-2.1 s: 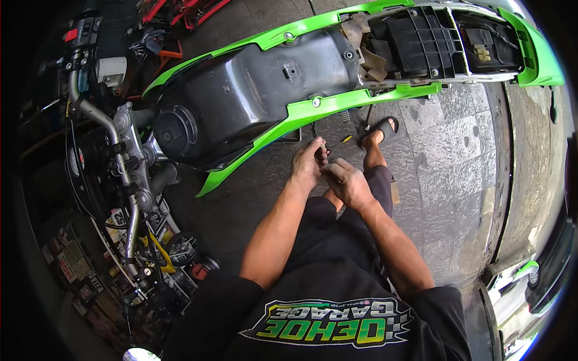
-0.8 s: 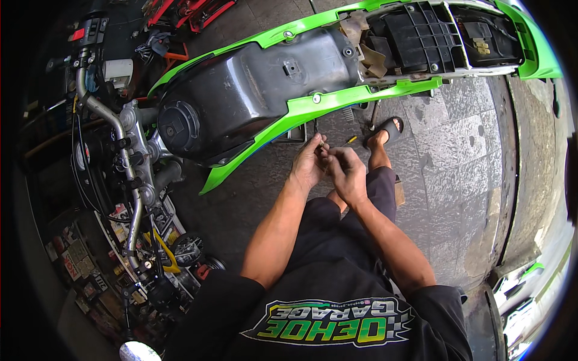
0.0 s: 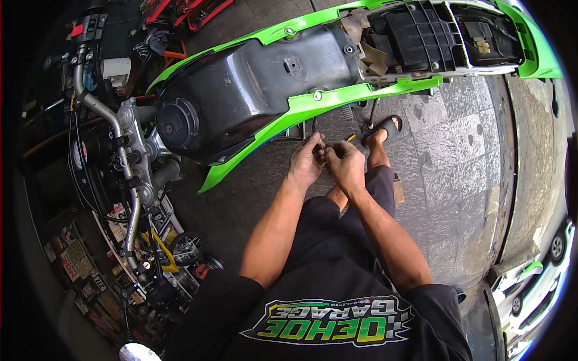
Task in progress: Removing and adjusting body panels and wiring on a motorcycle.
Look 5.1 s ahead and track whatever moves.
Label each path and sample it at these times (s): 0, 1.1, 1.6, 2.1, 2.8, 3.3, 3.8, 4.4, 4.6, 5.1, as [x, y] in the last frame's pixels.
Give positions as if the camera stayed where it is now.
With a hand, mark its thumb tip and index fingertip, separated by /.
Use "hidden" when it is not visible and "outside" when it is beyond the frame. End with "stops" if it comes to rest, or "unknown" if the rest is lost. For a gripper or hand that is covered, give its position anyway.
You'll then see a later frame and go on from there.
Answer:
small ignition key: [322, 150] [325, 151] [325, 148] [254, 149] [126, 158] [131, 157] [128, 161] [129, 159] [131, 157] [132, 155]
left hand: [316, 134]/[321, 137] [322, 137]/[323, 140] [324, 136]/[326, 141] [336, 130]/[342, 137] [338, 120]/[343, 134] [346, 120]/[350, 131] [348, 120]/[352, 131] [346, 122]/[347, 134] [341, 124]/[342, 136] [340, 122]/[344, 133]
right hand: [330, 149]/[331, 146] [328, 148]/[330, 152] [330, 146]/[328, 150] [340, 140]/[345, 144] [123, 158]/[114, 145] [127, 159]/[127, 150] [124, 163]/[126, 154] [130, 158]/[128, 156] [133, 153]/[132, 152] [134, 153]/[130, 147]

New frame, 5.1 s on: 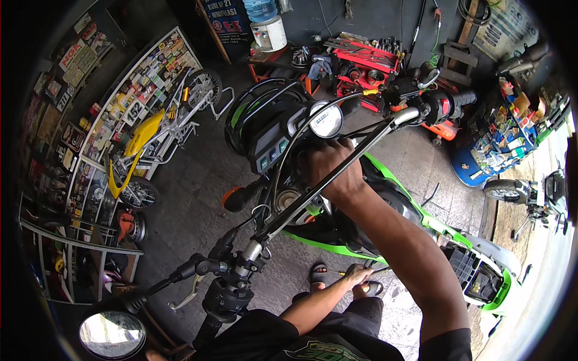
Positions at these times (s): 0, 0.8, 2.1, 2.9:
small ignition key: [303, 161] [304, 157] [332, 154] [321, 155]
right hand: [309, 163]/[309, 154] [309, 164]/[310, 162] [325, 150]/[331, 151] [323, 156]/[324, 157]

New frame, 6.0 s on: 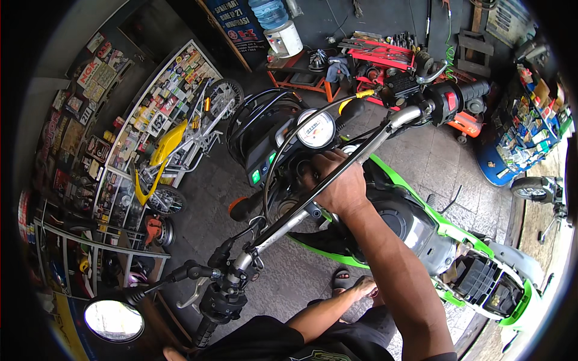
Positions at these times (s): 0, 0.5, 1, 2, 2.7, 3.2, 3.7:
right hand: [309, 173]/[315, 168] [309, 172]/[315, 169] [306, 172]/[316, 165] [308, 170]/[313, 163] [387, 279]/[381, 275] [382, 287]/[374, 295] [373, 306]/[374, 312]

